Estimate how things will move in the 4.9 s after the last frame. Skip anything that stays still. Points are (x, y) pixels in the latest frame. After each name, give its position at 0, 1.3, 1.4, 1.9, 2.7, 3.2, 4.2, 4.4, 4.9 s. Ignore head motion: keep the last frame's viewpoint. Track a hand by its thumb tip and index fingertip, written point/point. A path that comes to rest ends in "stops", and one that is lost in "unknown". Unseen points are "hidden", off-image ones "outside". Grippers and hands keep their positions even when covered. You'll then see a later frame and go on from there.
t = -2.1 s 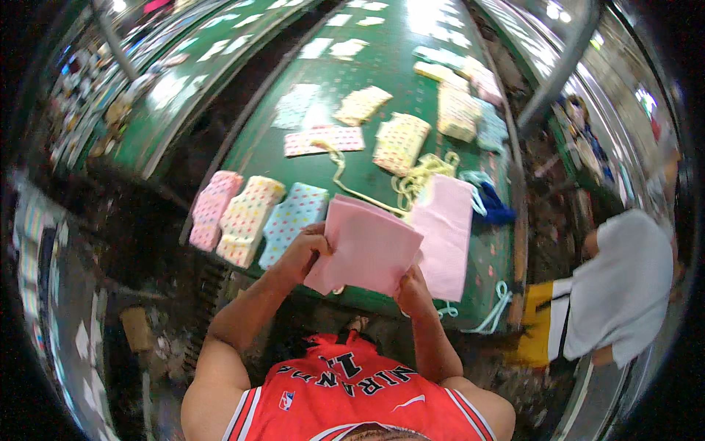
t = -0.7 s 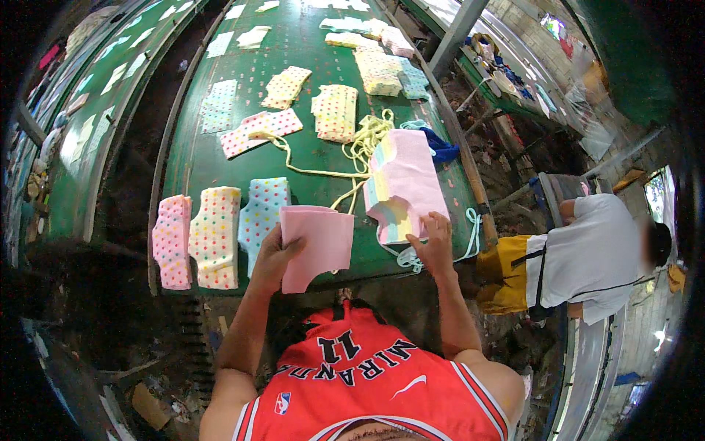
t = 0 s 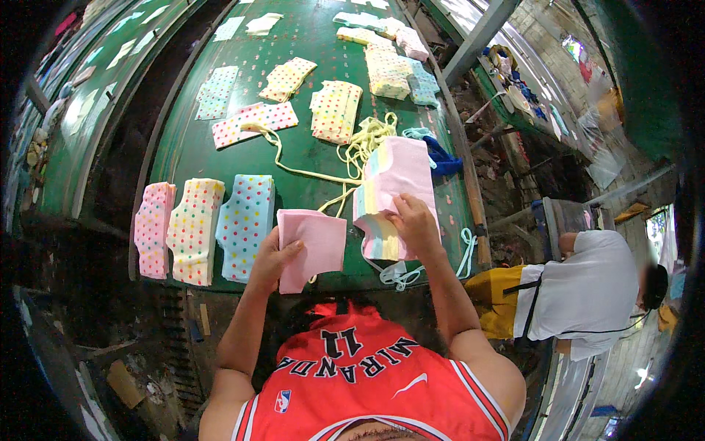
stack of pink fabric pieces: (312, 247) (324, 259) (322, 255) (318, 251) (187, 345) (134, 405) outside outside outside
stack of long pink fabric pieces: (405, 187) (405, 191) (405, 187) (451, 176) (169, 295) (127, 394) outside outside outside
left hand: (302, 244)/(302, 227) (314, 254)/(299, 218) (313, 253)/(298, 217) (307, 250)/(274, 216) (178, 348)/(182, 339) (137, 418)/(138, 401) outside outside outside
right hand: (393, 216)/(398, 200) (401, 232)/(405, 226) (405, 225)/(407, 223) (468, 183)/(466, 180) (159, 282)/(162, 281) (121, 389)/(122, 385) (106, 416)/(103, 417) (116, 429)/outside unknown

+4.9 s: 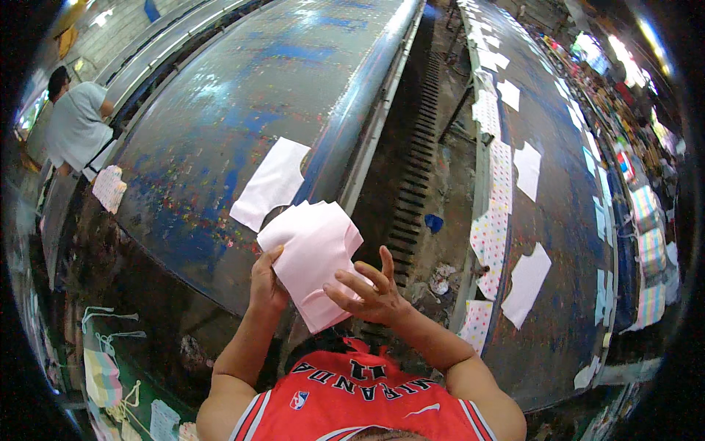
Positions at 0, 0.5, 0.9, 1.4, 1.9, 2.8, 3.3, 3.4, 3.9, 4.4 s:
stack of pink fabric pieces: (310, 260) (268, 266) (300, 226) (370, 94) (391, 84) (375, 60) (377, 65) (377, 65) (384, 58) (386, 49)
stack of long pink fabric pieces: (314, 265) (274, 265) (338, 128) (410, 92) hidden hidden hidden hidden hidden hidden
left hand: (278, 246)/(292, 236) (239, 264)/(251, 248) (269, 223)/(275, 225) (355, 95)/(347, 95) (376, 82)/(355, 62) (364, 66)/(345, 47) (377, 61)/(366, 61) (377, 61)/(368, 64) (378, 54)/(368, 51) (384, 46)/(380, 50)
right hand: (339, 292)/(332, 291) (308, 276)/(282, 253) (358, 116)/(356, 110) (418, 85)/(411, 80) (425, 71)/(392, 83) (391, 58)/(388, 59) (372, 62)/(376, 69) (373, 61)/(378, 67) (378, 53)/(382, 60) (382, 42)/(384, 50)

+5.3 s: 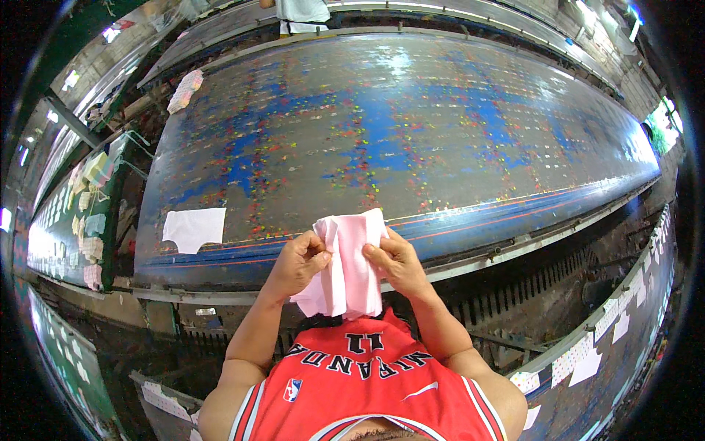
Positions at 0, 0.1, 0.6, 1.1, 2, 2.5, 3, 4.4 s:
stack of pink fabric pieces: (349, 262) (356, 261) (426, 255) (392, 261) (500, 289) (523, 295) (542, 275) (594, 234)
pale pink fabric piece: hidden (320, 265) (304, 235) stops
left hand: (329, 256)/(322, 256) (319, 254)/(311, 250) (290, 227)/(287, 210) (387, 265)/(375, 257) (493, 287)/(485, 281) (519, 296)/(516, 284) (536, 270)/(531, 267) (588, 229)/(592, 220)
right hand: (365, 247)/(376, 261) (382, 244)/(382, 255) (448, 248)/(443, 248) (392, 261)/(398, 264) (504, 288)/(502, 290) (530, 292)/(526, 299) (549, 273)/(545, 275) (598, 231)/(593, 235)

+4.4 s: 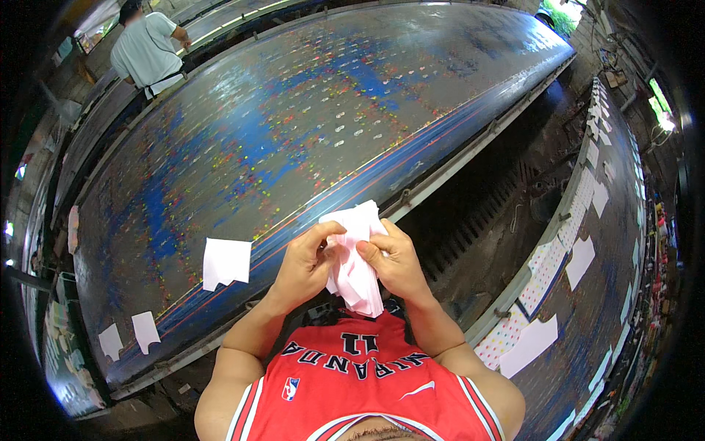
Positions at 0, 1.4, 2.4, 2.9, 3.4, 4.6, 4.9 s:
stack of pink fabric pieces: (356, 254) (478, 196) (506, 155) (520, 120) (520, 112) (543, 105) (553, 107)
pale pink fabric piece: hidden (435, 192) (371, 174) stops
left hand: (340, 249)/(340, 235) (447, 188)/(443, 187) (503, 154)/(495, 149) (514, 120)/(511, 117) (514, 110)/(509, 110) (500, 89)/(498, 86) (516, 89)/(511, 85)
right hand: (357, 248)/(363, 250) (493, 184)/(488, 192) (509, 147)/(509, 154) (522, 113)/(521, 121) (522, 104)/(522, 113) (545, 98)/(542, 104) (554, 101)/(553, 109)

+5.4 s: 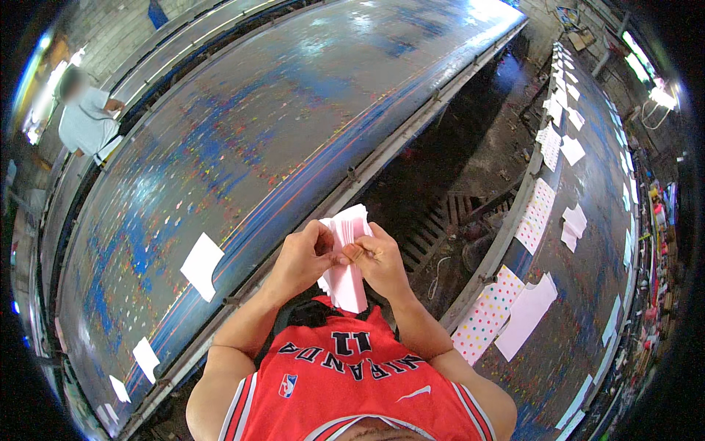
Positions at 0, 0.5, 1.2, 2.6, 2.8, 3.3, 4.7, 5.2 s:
stack of pink fabric pieces: (347, 256) (376, 207) (408, 149) (463, 125) (458, 126) (455, 116) (481, 95) (482, 83)
pale pink fabric piece: hidden hidden hidden hidden (434, 156) (317, 155) stops
left hand: (347, 258)/(326, 243) (361, 206)/(360, 185) (402, 150)/(394, 149) (458, 128)/(453, 124) (449, 122)/(443, 123) (325, 138)/(317, 143) (470, 90)/(471, 80) (478, 79)/(474, 72)
right hand: (344, 248)/(349, 249) (374, 199)/(380, 205) (408, 138)/(414, 148) (463, 115)/(464, 121) (459, 115)/(461, 122) (459, 104)/(456, 113) (482, 90)/(482, 95) (483, 80)/(481, 84)

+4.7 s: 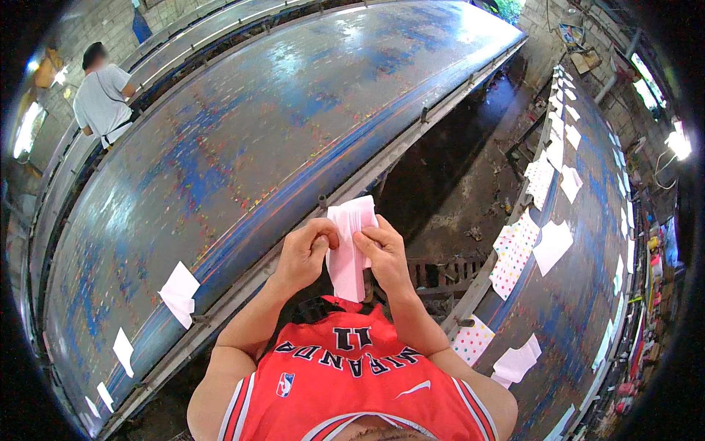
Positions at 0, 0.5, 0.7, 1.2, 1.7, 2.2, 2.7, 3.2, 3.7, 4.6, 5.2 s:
stack of pink fabric pieces: (349, 247) (368, 211) (378, 194) (379, 170) (377, 155) (379, 148) (391, 141) (401, 138) (426, 119) (482, 112) (488, 117)
pale pink fabric piece: hidden hidden hidden hidden hidden (363, 181) (312, 181) (302, 184) stops
left hand: (329, 239)/(331, 222) (362, 204)/(356, 189) (373, 192)/(367, 186) (366, 166)/(363, 165) (376, 152)/(366, 149) (362, 145)/(356, 146) (316, 144)/(312, 145) (395, 139)/(388, 134) (417, 114)/(416, 108) (480, 108)/(477, 106) (484, 116)/(482, 114)
right hand: (354, 237)/(356, 243) (373, 203)/(372, 207) (381, 188)/(381, 192) (384, 161)/(384, 163) (380, 145)/(380, 150) (386, 139)/(387, 142) (395, 134)/(396, 138) (401, 132)/(400, 132) (426, 115)/(424, 115) (481, 112)/(479, 113) (489, 113)/(486, 112)

